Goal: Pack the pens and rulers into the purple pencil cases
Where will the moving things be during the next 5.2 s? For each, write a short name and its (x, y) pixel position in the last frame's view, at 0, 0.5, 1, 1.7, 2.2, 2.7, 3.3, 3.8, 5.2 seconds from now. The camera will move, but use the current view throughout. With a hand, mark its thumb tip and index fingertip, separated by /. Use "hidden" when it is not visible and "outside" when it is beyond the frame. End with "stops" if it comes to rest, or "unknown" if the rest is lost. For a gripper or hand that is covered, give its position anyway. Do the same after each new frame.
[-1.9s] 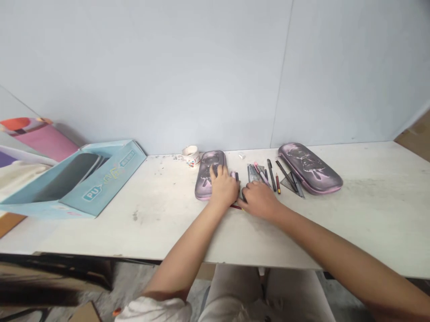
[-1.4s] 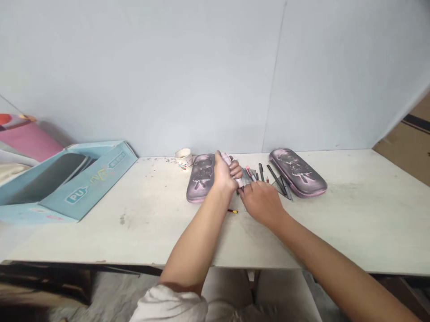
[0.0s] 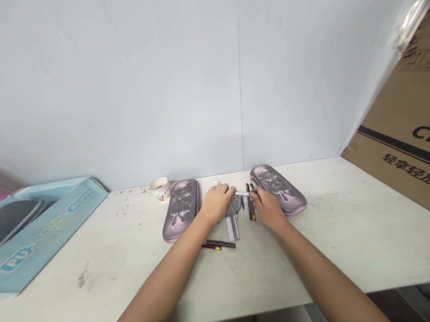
thin pink pen: (241, 193) (238, 205) (238, 206) (237, 207) (240, 206) (239, 206) (239, 200) (236, 208) (235, 206)
left hand: (235, 197)/(234, 195) (228, 211)/(228, 217) (227, 213)/(227, 212) (227, 213)/(227, 209) (229, 214)/(228, 212) (228, 213)/(227, 210) (225, 209)/(226, 206) (227, 214)/(230, 210) (237, 252)/(226, 231)
right hand: (252, 193)/(250, 196) (249, 205)/(244, 206) (244, 208)/(243, 203) (245, 204)/(246, 206) (245, 206)/(245, 202) (249, 199)/(250, 204) (252, 198)/(247, 196) (247, 204)/(248, 210) (284, 190)/(283, 180)

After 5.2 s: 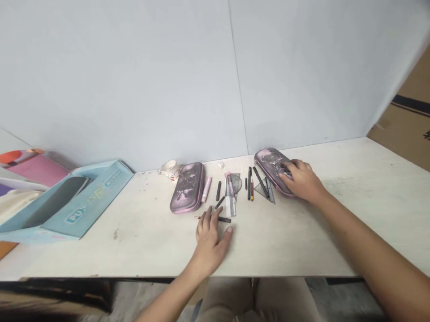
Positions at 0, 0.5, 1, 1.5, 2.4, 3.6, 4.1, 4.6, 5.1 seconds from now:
purple pencil case: (188, 187) (188, 187) (188, 187) (188, 193) (207, 212) (231, 166) (318, 171) (331, 182) (356, 157)
purple pencil case: (277, 171) (277, 179) (242, 176) stops
black pen: (223, 219) (230, 215) (223, 199) stops
red pencil with gold tip: (205, 218) (208, 202) (210, 187) (212, 175) stops
clear straight ruler: (230, 204) (236, 207) (211, 202) hidden hidden hidden (211, 193) stops
bunch of black pens and set square: (260, 185) (260, 185) (234, 186) (227, 176) stops
bunch of pens and clear rulers: hidden hidden hidden hidden hidden hidden hidden (336, 183) (352, 167)
left hand: (228, 226)/(221, 208) (238, 180)/(229, 170) (211, 171)/(206, 162) (185, 180)/(185, 184) (215, 206)/(221, 195) (240, 152)/(238, 150) (335, 164)/(305, 159) (316, 169)/(297, 155) (358, 144)/(346, 129)
right hand: (283, 173)/(284, 163) (281, 185)/(282, 174) (224, 187)/(230, 177) (191, 210)/(196, 199) (245, 184)/(246, 188) (231, 180)/(233, 153) (333, 187)/(335, 161) (389, 188)/(378, 175) (389, 172)/(390, 135)

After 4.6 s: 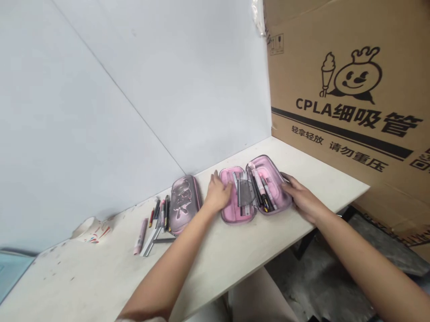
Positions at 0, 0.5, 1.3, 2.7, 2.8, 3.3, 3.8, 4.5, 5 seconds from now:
purple pencil case: (254, 188) (257, 165) (217, 152) (178, 178) (183, 181) (220, 184) (258, 170) (265, 178) (265, 178)
bunch of pens and clear rulers: (253, 190) (255, 175) (216, 201) (206, 214) (206, 214) (206, 214) (206, 214) (207, 202) (207, 206)
thick pink marker: (259, 182) hidden hidden hidden hidden hidden hidden (209, 192) (206, 193)
left hand: (238, 183)/(225, 174) (256, 155)/(248, 144) (211, 182)/(210, 175) (159, 175)/(172, 172) (165, 172)/(173, 169) (216, 193)/(219, 168) (234, 168)/(231, 160) (209, 200)/(206, 205) (204, 205)/(207, 203)
right hand: (280, 183)/(277, 173) (271, 174)/(265, 146) (233, 167)/(222, 152) (210, 205)/(216, 214) (217, 203)/(224, 208) (227, 162)/(239, 172) (261, 165)/(269, 153) (223, 213)/(225, 203) (209, 199)/(215, 190)

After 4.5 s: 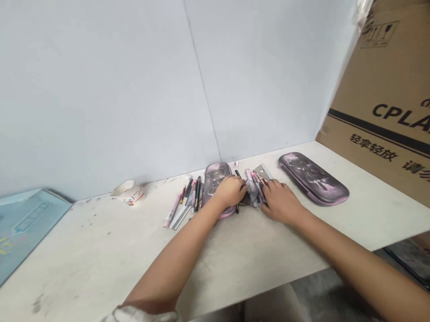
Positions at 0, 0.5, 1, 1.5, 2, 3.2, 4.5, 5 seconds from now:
thick pink marker: (250, 179) (246, 179) (250, 163) (234, 164) (244, 169) stops
thin pink pen: hidden hidden hidden hidden (261, 178) (266, 170) stops
left hand: (249, 187)/(243, 191) (244, 190)/(243, 189) (245, 181)/(245, 180) (221, 148)/(236, 156) (243, 155)/(243, 158) (256, 174)/(254, 177) (258, 174)/(255, 180) (258, 175)/(255, 181)
right hand: (264, 203)/(264, 194) (247, 185)/(252, 178) (250, 169)/(256, 166) (249, 183)/(251, 187) (263, 195)/(268, 195) (277, 170)/(274, 173) (282, 169)/(280, 170) (282, 169)/(280, 172)

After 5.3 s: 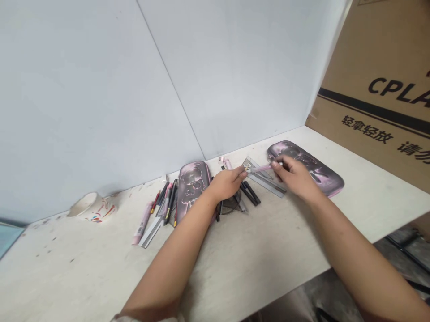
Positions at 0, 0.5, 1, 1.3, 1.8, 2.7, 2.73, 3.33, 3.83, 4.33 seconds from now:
purple pencil case: (306, 168) (306, 168) (306, 168) (306, 168) (306, 168) (303, 170) (303, 170) (296, 173) (288, 184) (288, 184)
purple pencil case: (193, 189) (193, 189) (193, 189) (193, 189) (193, 189) (198, 193) (198, 194) (236, 183) (228, 189) (158, 188)
bunch of pens and clear rulers: (245, 191) (245, 191) (245, 191) (245, 191) (245, 191) (245, 191) (245, 191) (267, 193) (239, 244) (239, 244)
thin pink pen: (259, 168) (262, 163) (260, 171) (257, 168) (262, 170) (256, 187) (256, 187) hidden hidden hidden
left hand: (246, 174)/(244, 181) (235, 167)/(234, 166) (248, 174)/(245, 180) (242, 170)/(242, 178) (260, 161)/(254, 162) (216, 199)/(211, 184) (216, 199)/(212, 184) (259, 190)/(256, 180) (223, 195)/(210, 184) (137, 226)/(122, 206)
right hand: (274, 164)/(272, 166) (282, 162)/(274, 159) (274, 163)/(275, 176) (273, 165)/(271, 173) (268, 169)/(271, 174) (303, 173)/(301, 165) (303, 174)/(300, 166) (277, 181)/(273, 173) (235, 206)/(236, 188) (186, 217)/(184, 202)

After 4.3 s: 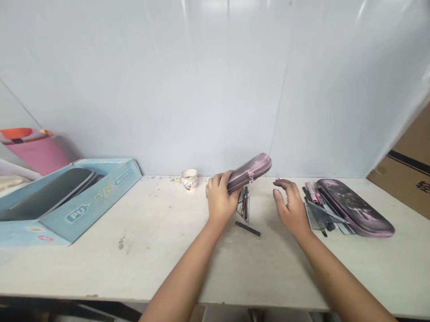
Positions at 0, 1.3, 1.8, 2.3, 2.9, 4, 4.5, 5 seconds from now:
purple pencil case: (245, 174) (246, 189) (259, 192) (252, 184) (244, 181) (291, 203) (305, 207) (301, 207)
left hand: (241, 188)/(235, 173) (239, 199)/(247, 184) (247, 201)/(249, 187) (249, 194)/(246, 189) (239, 187)/(241, 189) (263, 195)/(258, 187) (271, 202)/(266, 191) (220, 195)/(217, 198)
right hand: (277, 194)/(274, 185) (274, 202)/(272, 200) (294, 190)/(292, 190) (290, 194)/(289, 193) (274, 194)/(270, 191) (312, 217)/(308, 217) (332, 219)/(328, 218) (280, 204)/(278, 202)

